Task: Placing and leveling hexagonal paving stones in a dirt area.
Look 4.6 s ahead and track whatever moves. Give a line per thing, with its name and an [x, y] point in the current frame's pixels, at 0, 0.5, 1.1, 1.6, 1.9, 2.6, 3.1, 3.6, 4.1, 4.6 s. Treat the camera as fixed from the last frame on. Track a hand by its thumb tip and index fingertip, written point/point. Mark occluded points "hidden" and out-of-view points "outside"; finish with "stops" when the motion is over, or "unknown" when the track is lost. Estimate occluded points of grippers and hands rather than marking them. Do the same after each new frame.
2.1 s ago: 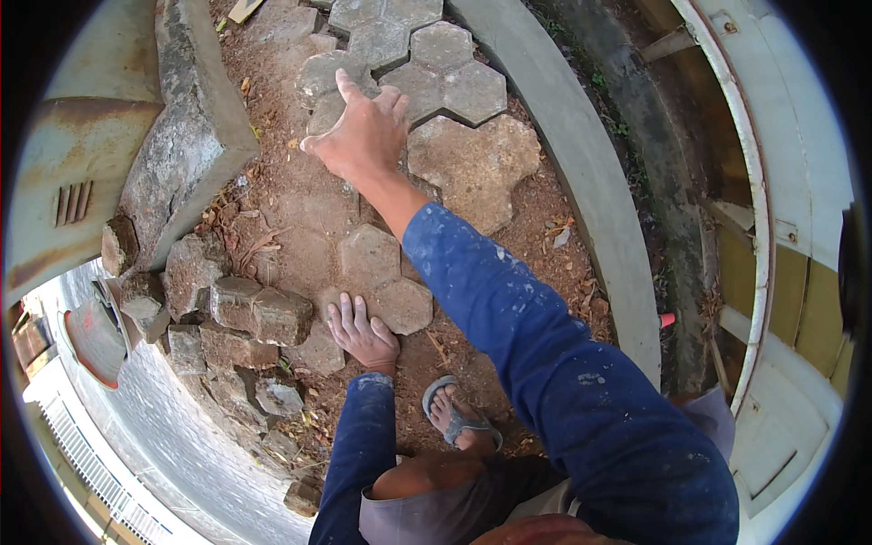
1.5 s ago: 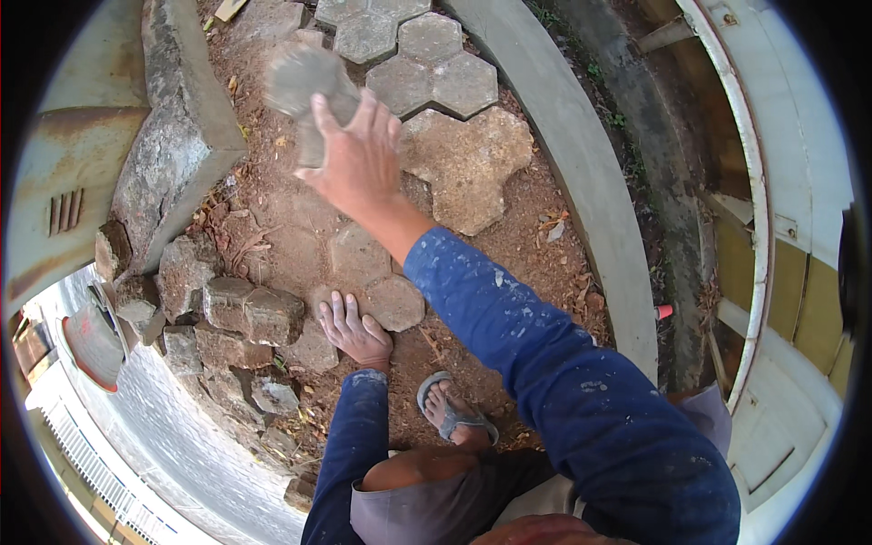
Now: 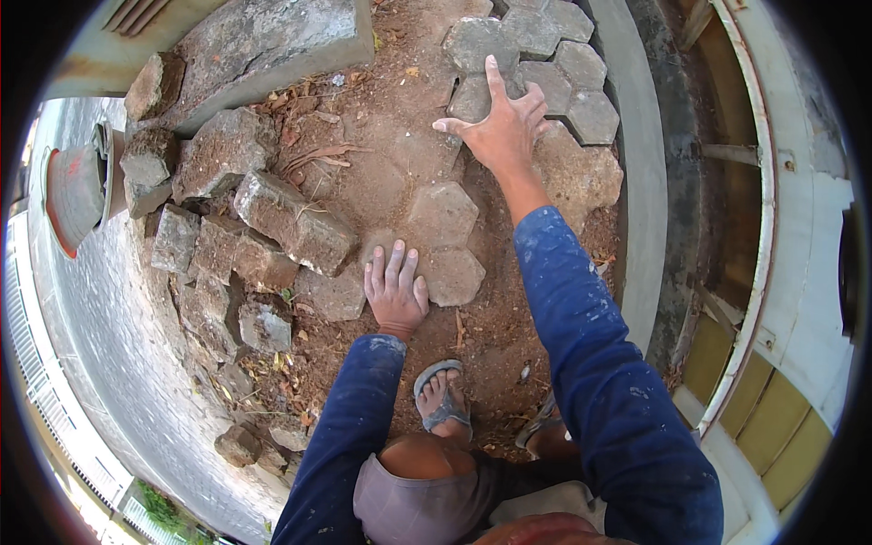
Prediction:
grey two-hexagon paver: [480, 63] [479, 64] [476, 63] [474, 62] [507, 68] [562, 52] stops
right hand: [440, 121]/[494, 63] [450, 112]/[492, 60] [442, 116]/[489, 56] [447, 105]/[498, 45] [482, 65]/[538, 23] [535, 140]/[553, 89] [510, 217]/[510, 185] [538, 272]/[539, 234] [511, 391]/[508, 357] [519, 427]/[519, 411]

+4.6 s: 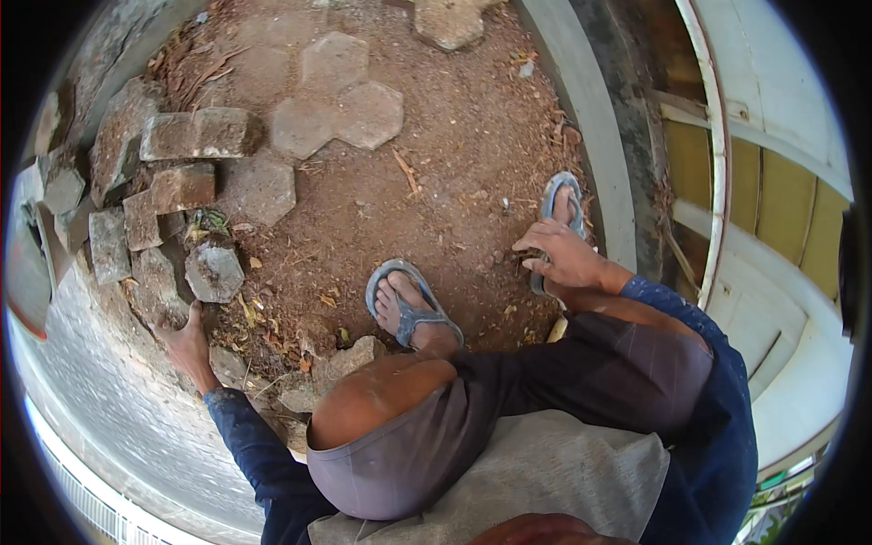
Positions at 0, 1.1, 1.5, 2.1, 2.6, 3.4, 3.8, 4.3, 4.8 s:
grey three-hexagon paver: [161, 283] [235, 327] [238, 326] [234, 328] [233, 324] [406, 253] [544, 88] [528, 72] [517, 73]
wooden-handled trowel: [556, 331] [576, 213] [486, 72] [472, 155] [507, 200] [579, 155] [584, 182] [593, 194] [562, 164]
left hand: [195, 304]/[162, 314] [273, 333]/[216, 358] [272, 329]/[211, 354] [271, 331]/[208, 357] [267, 333]/[205, 359] [365, 327]/[285, 238] [499, 129]/[522, 46] [480, 114]/[508, 44] [472, 117]/[479, 37]
right hand: [528, 263]/[519, 246] [587, 249]/[591, 243] [526, 101]/[526, 95] [518, 153]/[513, 146] [546, 189]/[538, 181] [573, 208]/[579, 203] [569, 230]/[574, 226] [581, 241]/[585, 238] [552, 204]/[554, 204]

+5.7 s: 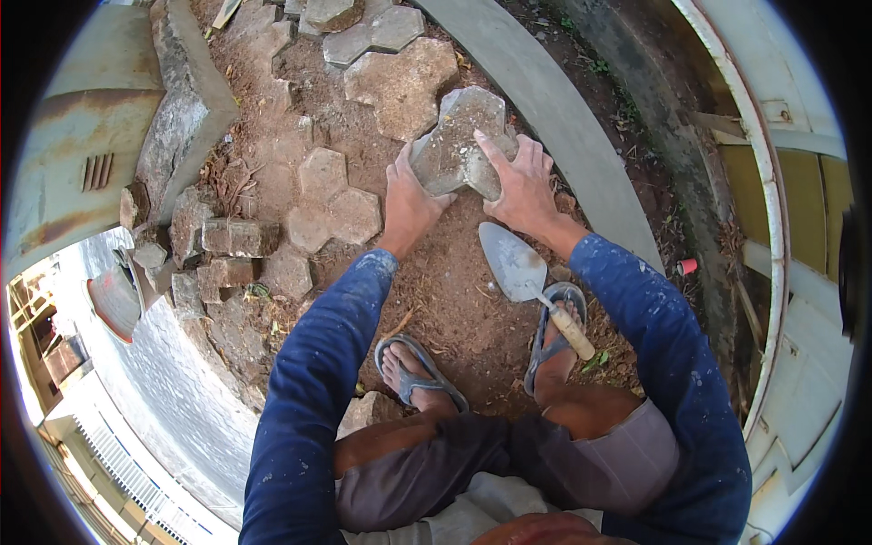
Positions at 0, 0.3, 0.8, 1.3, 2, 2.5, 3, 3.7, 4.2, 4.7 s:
wooden-handled trowel: [530, 282] [530, 282] [530, 282] [524, 281] [547, 245] [547, 250] [533, 258] [508, 248] [515, 262] [515, 258]
broken paver chunk: [368, 413] [368, 413] [368, 413] [368, 413] [368, 413] [368, 413] [377, 415] [386, 409] [366, 422] [366, 422]
left hand: [455, 196]/[407, 145] [456, 190]/[407, 139] [465, 191]/[417, 140] [411, 238]/[373, 193] [361, 397]/[329, 388] [394, 427]/[337, 406] [387, 436]/[350, 408] [399, 418]/[376, 403] [355, 356]/[322, 353] [266, 205]/[260, 244]
right hand: [493, 197]/[484, 130] [496, 187]/[484, 124] [502, 187]/[484, 125] [533, 271]/[543, 244] [575, 284]/[584, 273] [595, 273]/[601, 258] [583, 282]/[588, 268] [558, 287]/[562, 270] [559, 298]/[561, 279] [558, 295]/[564, 280]

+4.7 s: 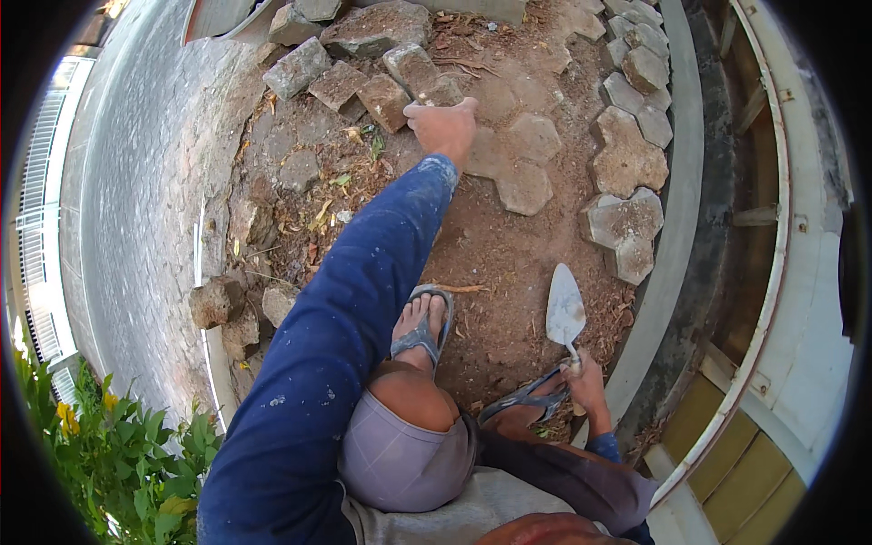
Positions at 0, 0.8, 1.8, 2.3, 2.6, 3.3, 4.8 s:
soil-crusted two-hexagon paver: [424, 79] [436, 138] [473, 153] [500, 150] [428, 165] [449, 176] [456, 182]
wooden-handled trowel: [567, 320] [484, 156] [535, 309] [535, 309] [531, 310] [607, 70] [469, 127]
left hand: [470, 100]/[414, 112] [438, 175]/[392, 148] [446, 162]/[424, 149] [475, 147]/[483, 152] [385, 172]/[428, 177] [418, 188]/[438, 184] [425, 187]/[450, 180]
right hand: [563, 368]/[573, 361] [521, 221]/[525, 183] [521, 237]/[532, 213] [529, 257]/[552, 228] [572, 364]/[582, 345] [574, 214]/[601, 200] [538, 220]/[547, 203]

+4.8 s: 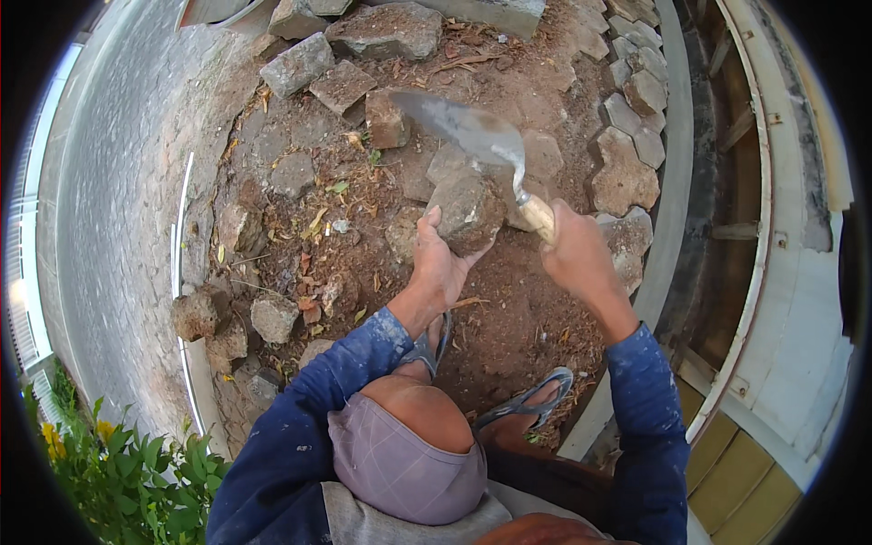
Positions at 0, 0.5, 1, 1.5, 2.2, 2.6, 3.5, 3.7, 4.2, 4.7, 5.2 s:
soil-crusted two-hexagon paver: [465, 198] [457, 193] [465, 188] [460, 186] [452, 191] [456, 190] [451, 188] [458, 186] [450, 186] stops
wooden-handled trowel: [493, 147] [552, 104] [528, 134] [482, 123] [519, 105] [505, 151] [466, 123] [484, 160] [474, 117] [479, 152] [502, 102]
left hand: [434, 201]/[456, 194] [425, 204]/[451, 195] [430, 198]/[456, 191] [423, 202]/[447, 194] [414, 201]/[443, 193] [417, 199]/[446, 192] [413, 200]/[441, 191] [421, 193]/[450, 186] [411, 200]/[442, 190] [420, 194]/[452, 184] [411, 195]/[443, 185]
right hand: [546, 240]/[555, 223] [529, 229]/[548, 212] [531, 233]/[544, 217] [523, 238]/[535, 218] [521, 234]/[535, 213] [524, 238]/[535, 215] [522, 239]/[531, 214] [527, 227]/[537, 207] [523, 235]/[533, 213] [534, 225]/[542, 207] [536, 230]/[545, 214]

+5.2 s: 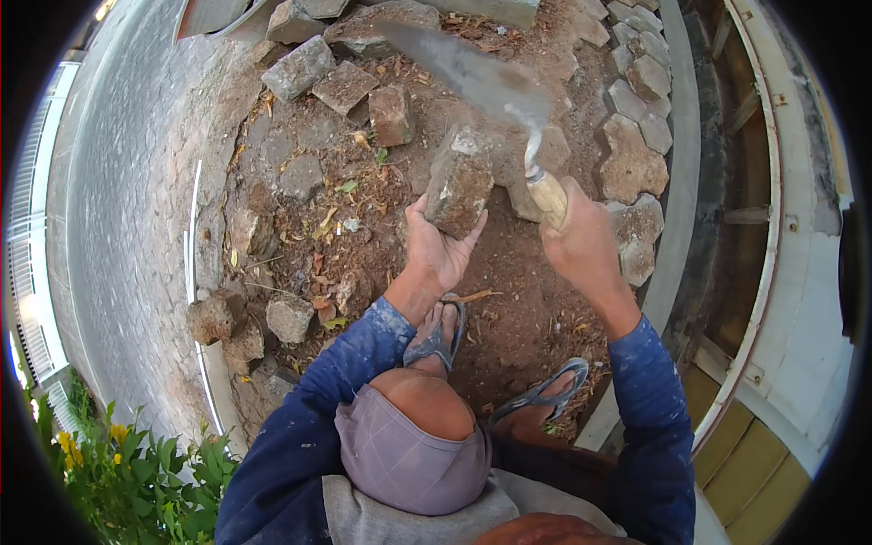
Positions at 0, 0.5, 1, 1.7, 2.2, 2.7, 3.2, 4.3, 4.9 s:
soil-crusted two-hexagon paver: [459, 183] [462, 185] [460, 182] [457, 187] [457, 187] [467, 203] [584, 130] [596, 78] [596, 78]
wooden-handled trowel: [507, 99] [504, 129] [466, 104] [495, 145] [531, 123] [530, 287] [539, 289] stops
left hand: [422, 195]/[453, 183] [425, 197]/[457, 187] [423, 195]/[454, 186] [421, 199]/[451, 189] [423, 196]/[460, 193] [449, 225]/[442, 209] [550, 157]/[522, 124] unknown
right hand: [547, 226]/[555, 209] [541, 224]/[550, 202] [530, 216]/[536, 194] [531, 224]/[543, 204] [555, 223]/[566, 204] [539, 318]/[556, 300] [594, 154]/[586, 149] [575, 95]/[615, 91] [569, 103]/[597, 82]

